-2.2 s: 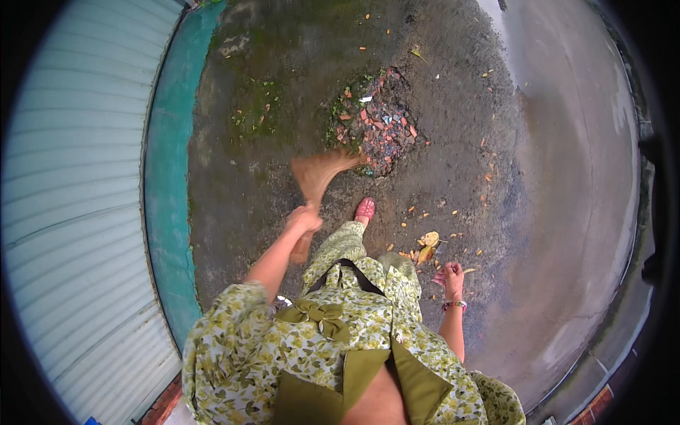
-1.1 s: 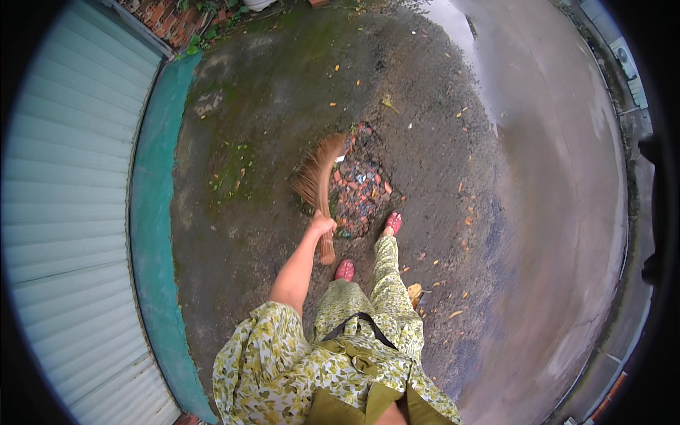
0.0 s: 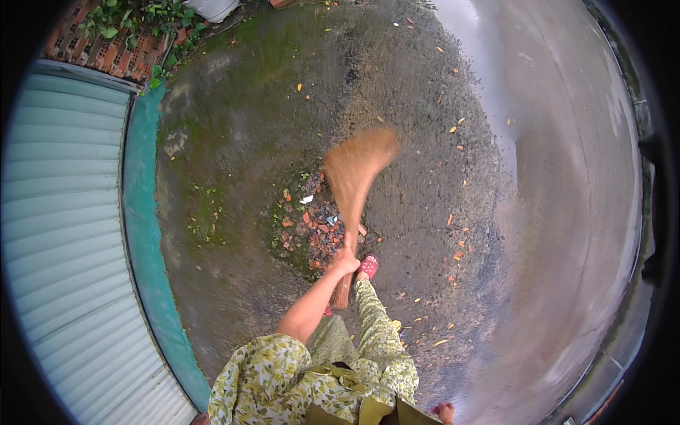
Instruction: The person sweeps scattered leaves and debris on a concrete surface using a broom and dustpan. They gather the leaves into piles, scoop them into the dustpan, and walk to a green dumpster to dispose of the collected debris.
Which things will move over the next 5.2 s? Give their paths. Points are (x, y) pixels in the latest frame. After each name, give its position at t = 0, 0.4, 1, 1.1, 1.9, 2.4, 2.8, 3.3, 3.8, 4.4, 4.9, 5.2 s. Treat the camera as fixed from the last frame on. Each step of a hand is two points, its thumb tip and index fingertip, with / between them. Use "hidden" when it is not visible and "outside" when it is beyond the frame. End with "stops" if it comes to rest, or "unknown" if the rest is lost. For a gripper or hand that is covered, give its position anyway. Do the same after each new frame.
straw hand broom: (352, 207) (322, 198) (313, 126) (356, 138) (245, 42) (405, 95) (437, 181) (329, 89) (452, 199) outside (442, 66) (474, 159)
left hand: (350, 259)/(340, 228) (302, 267)/(290, 228) (321, 168)/(304, 148) (350, 179)/(340, 153) (252, 56)/(250, 57) (390, 129)/(390, 105) (403, 184)/(417, 175) (326, 120)/(322, 118) (413, 221)/(420, 201) (335, 9)/(333, 7) (422, 80)/(426, 65) (447, 134)/(452, 146)
right hand: (437, 400)/(437, 400) (446, 347)/(447, 346) (480, 278)/(481, 280) (474, 280)/(475, 282) (463, 273)/(462, 279) (409, 332)/(408, 335) (409, 333)/(407, 335) (407, 338)/(406, 338) (448, 309)/(446, 310) (432, 275)/(431, 277) (399, 259)/(396, 262) (391, 250)/(386, 252)

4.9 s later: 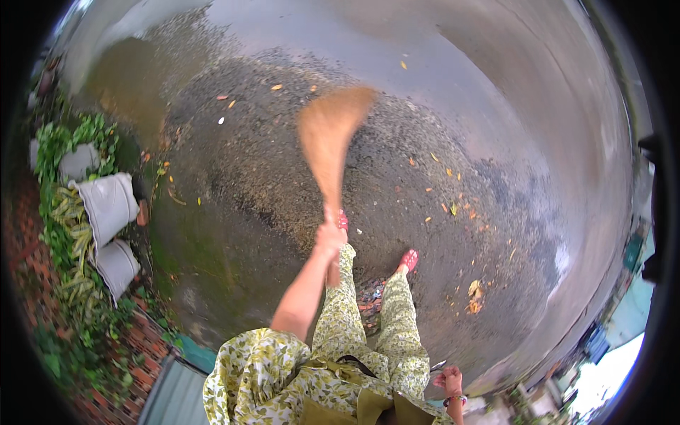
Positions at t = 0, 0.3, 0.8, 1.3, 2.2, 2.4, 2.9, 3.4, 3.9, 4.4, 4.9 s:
straw hand broom: (330, 181) (444, 263) (398, 191) (484, 291) (500, 325) (503, 317) (492, 276) (509, 276) (514, 279) (508, 299) (506, 324)
left hand: (340, 233)/(321, 204) (413, 294)/(419, 264) (378, 231)/(375, 230) (470, 315)/(469, 298) (483, 345)/(481, 330) (487, 345)/(485, 329) (474, 314)/(472, 310) (499, 310)/(498, 296) (504, 316)/(502, 304) (498, 326)/(495, 316) (496, 350)/(494, 341)
right hand: (445, 369)/(445, 370) (438, 371)/(437, 371) (429, 368)/(425, 369) (430, 382)/(429, 382) (496, 333)/(478, 327) (492, 321)/(481, 317) (476, 297)/(471, 296) (497, 285)/(490, 281) (503, 291)/(496, 289) (500, 309)/(496, 307) (497, 334)/(492, 332)

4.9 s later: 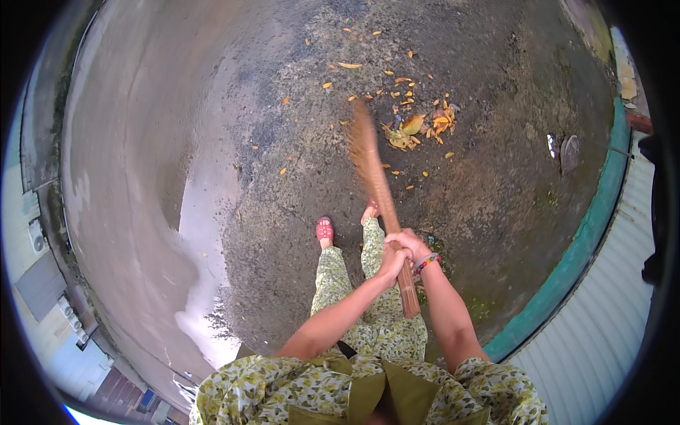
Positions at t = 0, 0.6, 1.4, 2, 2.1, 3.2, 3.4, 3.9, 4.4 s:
straw hand broom: (385, 202) (345, 172) (343, 134) (357, 101) (374, 113) (349, 22) (361, 41) (395, 29) (411, 99)
pile of yellow leaves: (421, 127) (428, 120) (428, 120) (428, 120) (428, 120) (428, 120) (428, 120) (428, 120) (439, 123)
left hand: (410, 255)/(401, 243) (368, 218)/(364, 215) (362, 177)/(351, 167) (363, 143)/(351, 121) (370, 159)/(360, 133) (323, 53)/(329, 43) (349, 70)/(351, 61) (352, 46)/(362, 35) (368, 122)/(375, 101)
right hand: (387, 238)/(387, 239) (348, 203)/(349, 211) (463, 207)/(460, 208) (420, 249)/(418, 245) (421, 251)/(419, 247) (442, 260)/(441, 256) (436, 271)/(435, 266) (426, 281)/(425, 277) (375, 315)/(373, 311)

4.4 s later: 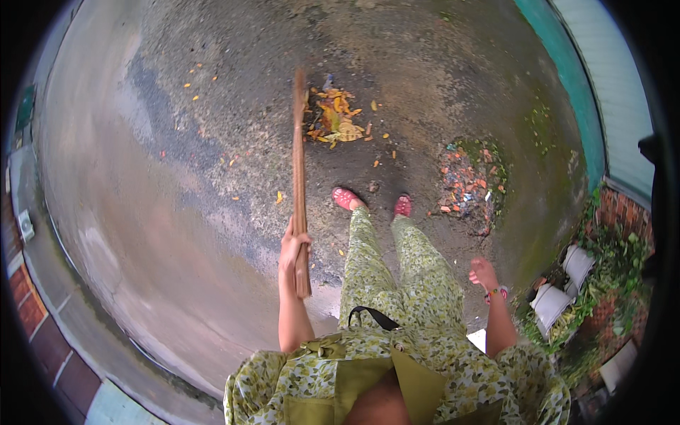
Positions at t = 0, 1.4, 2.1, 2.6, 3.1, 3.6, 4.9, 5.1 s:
straw hand broom: (300, 183) (375, 218) (434, 129) (399, 108) (511, 60) (473, 69) (391, 42) outside
pile of yellow leaves: (335, 117) (312, 124) stops
left hand: (310, 238)/(296, 214) (355, 269)/(352, 245) (432, 198)/(420, 165) (428, 153)/(418, 144) (511, 109)/(495, 100) (304, 256)/(302, 255) (445, 74)/(429, 82) outside
right hand: (473, 264)/(471, 261) (485, 253)/(482, 248) (407, 235)/(401, 240) (430, 195)/(431, 195) (521, 125)/(521, 127) (482, 121)/(482, 120) unknown

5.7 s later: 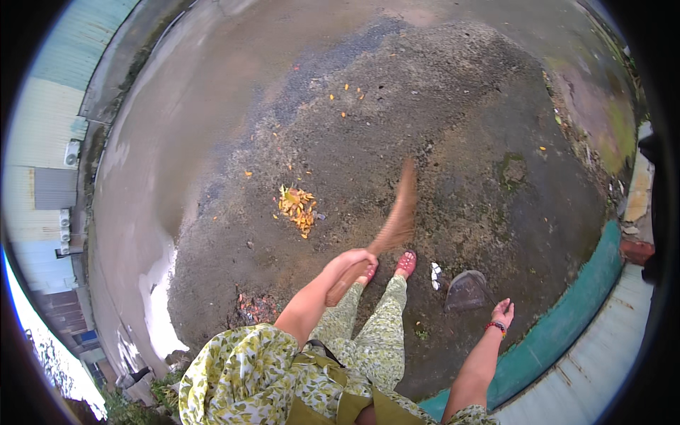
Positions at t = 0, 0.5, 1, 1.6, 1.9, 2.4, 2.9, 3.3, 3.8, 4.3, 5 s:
straw hand broom: (382, 239) (336, 218) (409, 84) (323, 106) (305, 127) (347, 95) (310, 166) (308, 172) (325, 248) (336, 237) (295, 165)
gray long-handled dustpan: (467, 292) (467, 292) (454, 196) (395, 77) (374, 64) (373, 90) (354, 101) (319, 124) (276, 155) (263, 171) (256, 157)
pile of yellow leaves: (297, 208) (297, 208) (297, 208) (297, 208) (297, 208) (297, 208) (297, 208) (297, 208) (297, 208) (297, 208) (289, 178)
left hand: (375, 259)/(373, 263) (331, 249)/(330, 244) (411, 103)/(410, 103) (329, 112)/(328, 115) (322, 130)/(314, 137) (361, 104)/(351, 107) (334, 166)/(323, 174) (330, 176)/(328, 178) (370, 239)/(356, 256) (345, 209)/(348, 221) (319, 138)/(317, 159)
right hand: (515, 306)/(509, 304) (522, 297)/(513, 296) (511, 194)/(505, 202) (454, 64)/(455, 72) (423, 42)/(428, 50) (415, 49)/(419, 51) (388, 64)/(392, 65) (337, 72)/(340, 71) (287, 108)/(284, 108) (249, 119)/(246, 121) (248, 114)/(245, 117)

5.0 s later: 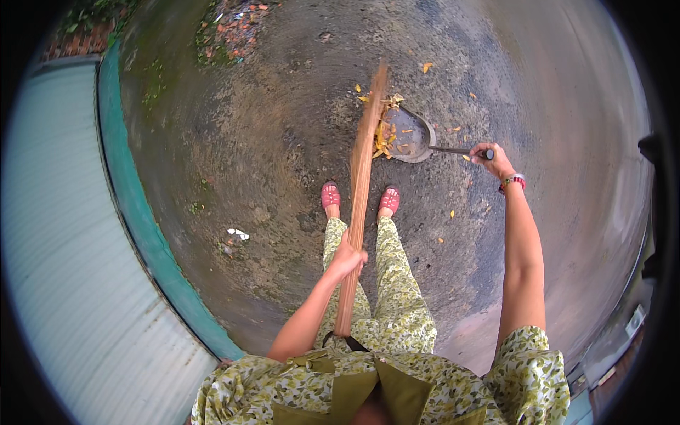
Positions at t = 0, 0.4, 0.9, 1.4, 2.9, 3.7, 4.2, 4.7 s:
straw hand broom: (360, 197) (364, 200) (322, 132) (391, 196) (414, 211) (341, 176) (303, 149) (398, 204)
gray long-handled dustpan: (408, 135) (418, 136) (424, 134) (437, 146) (458, 165) (444, 167) (451, 163) (461, 171)
pile of yellow leaves: (381, 130) (390, 120) (383, 124) (425, 152) (444, 170) (439, 174) (441, 169) (442, 169)
left hand: (365, 256)/(351, 227) (361, 250)/(358, 234) (327, 177)/(317, 153) (368, 251)/(366, 214) (386, 271)/(384, 235) (338, 214)/(329, 192) (311, 196)/(300, 174) (367, 259)/(369, 224)
right hand: (473, 161)/(473, 154) (472, 163)/(472, 157) (473, 174)/(475, 167) (472, 173)/(474, 167) (500, 204)/(500, 200) (499, 224)/(499, 220) (504, 212)/(503, 209) (502, 206)/(502, 202)

